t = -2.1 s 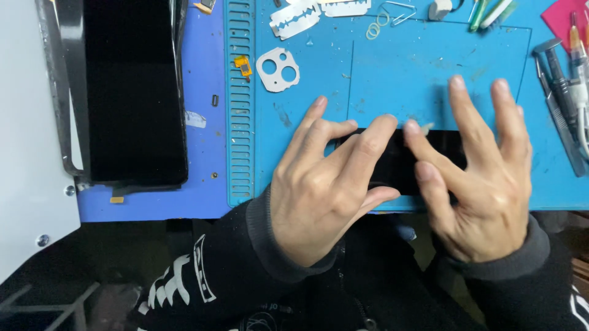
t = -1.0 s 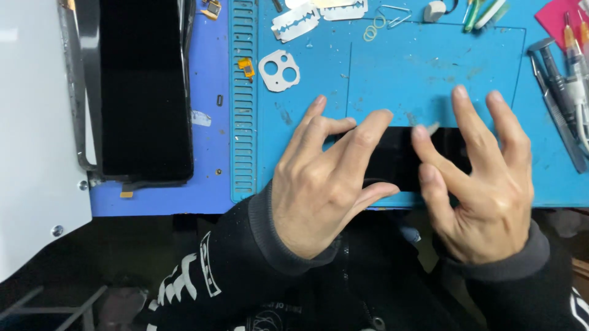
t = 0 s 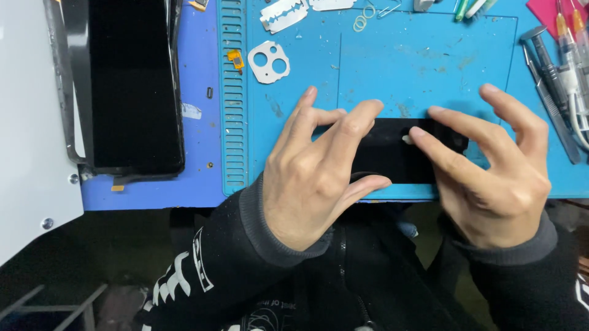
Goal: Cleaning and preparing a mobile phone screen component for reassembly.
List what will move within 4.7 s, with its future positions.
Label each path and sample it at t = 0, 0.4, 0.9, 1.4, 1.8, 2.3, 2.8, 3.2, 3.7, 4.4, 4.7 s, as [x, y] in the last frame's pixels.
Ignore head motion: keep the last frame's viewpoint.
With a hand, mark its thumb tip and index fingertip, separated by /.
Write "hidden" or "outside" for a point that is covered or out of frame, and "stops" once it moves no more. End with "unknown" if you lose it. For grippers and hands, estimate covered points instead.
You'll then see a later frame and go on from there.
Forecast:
small whitish wad of adhesive residue: [408, 139] [425, 143] [424, 154] [425, 140] [433, 135] [394, 142] [390, 131] [385, 128] [388, 138] [390, 136] [392, 141]
left hand: [385, 186]/[379, 99] [389, 188]/[381, 98] [388, 197]/[379, 107] [384, 193]/[375, 110] [379, 185]/[370, 100] [375, 187]/[367, 100] [373, 185]/[366, 101] [371, 182]/[364, 102] [370, 189]/[364, 104] stops
right hand: [435, 152]/[414, 131] [427, 186]/[421, 143] [418, 196]/[410, 153] [412, 179]/[400, 137] [437, 159]/[432, 138] [402, 169]/[388, 144] [386, 177]/[377, 133] [390, 176]/[371, 134] [397, 184]/[376, 144] stops

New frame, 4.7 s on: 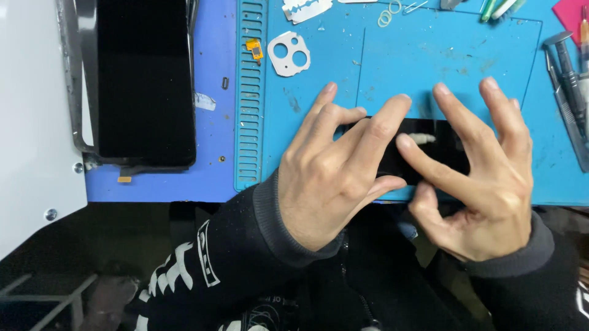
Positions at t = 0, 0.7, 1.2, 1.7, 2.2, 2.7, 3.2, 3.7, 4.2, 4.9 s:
small whitish wad of adhesive residue: [421, 139] [424, 138] [425, 140] [422, 126] [426, 142] [419, 137] [416, 145] [418, 145] [424, 144] [420, 155]
right hand: [425, 186]/[402, 144] [429, 184]/[411, 146] [439, 193]/[416, 153] [423, 181]/[401, 137] [437, 159]/[445, 131] [431, 152]/[420, 129] [431, 189]/[414, 149] [429, 196]/[411, 149] [423, 198]/[407, 145] [429, 210]/[409, 164]

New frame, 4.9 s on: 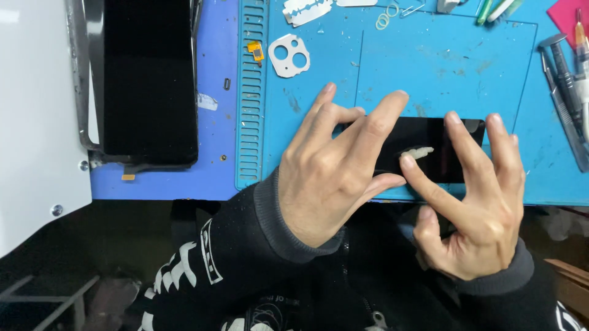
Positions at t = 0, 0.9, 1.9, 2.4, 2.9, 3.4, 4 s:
small whitish wad of adhesive residue: [417, 154] [425, 145] [425, 130] [441, 133] [443, 135] [442, 126] [436, 144]
right hand: [427, 208]/[406, 162] [426, 196]/[412, 152] [411, 184]/[401, 137] [448, 188]/[435, 147] [456, 191]/[440, 149] [431, 174]/[424, 131] [450, 148]/[447, 130]

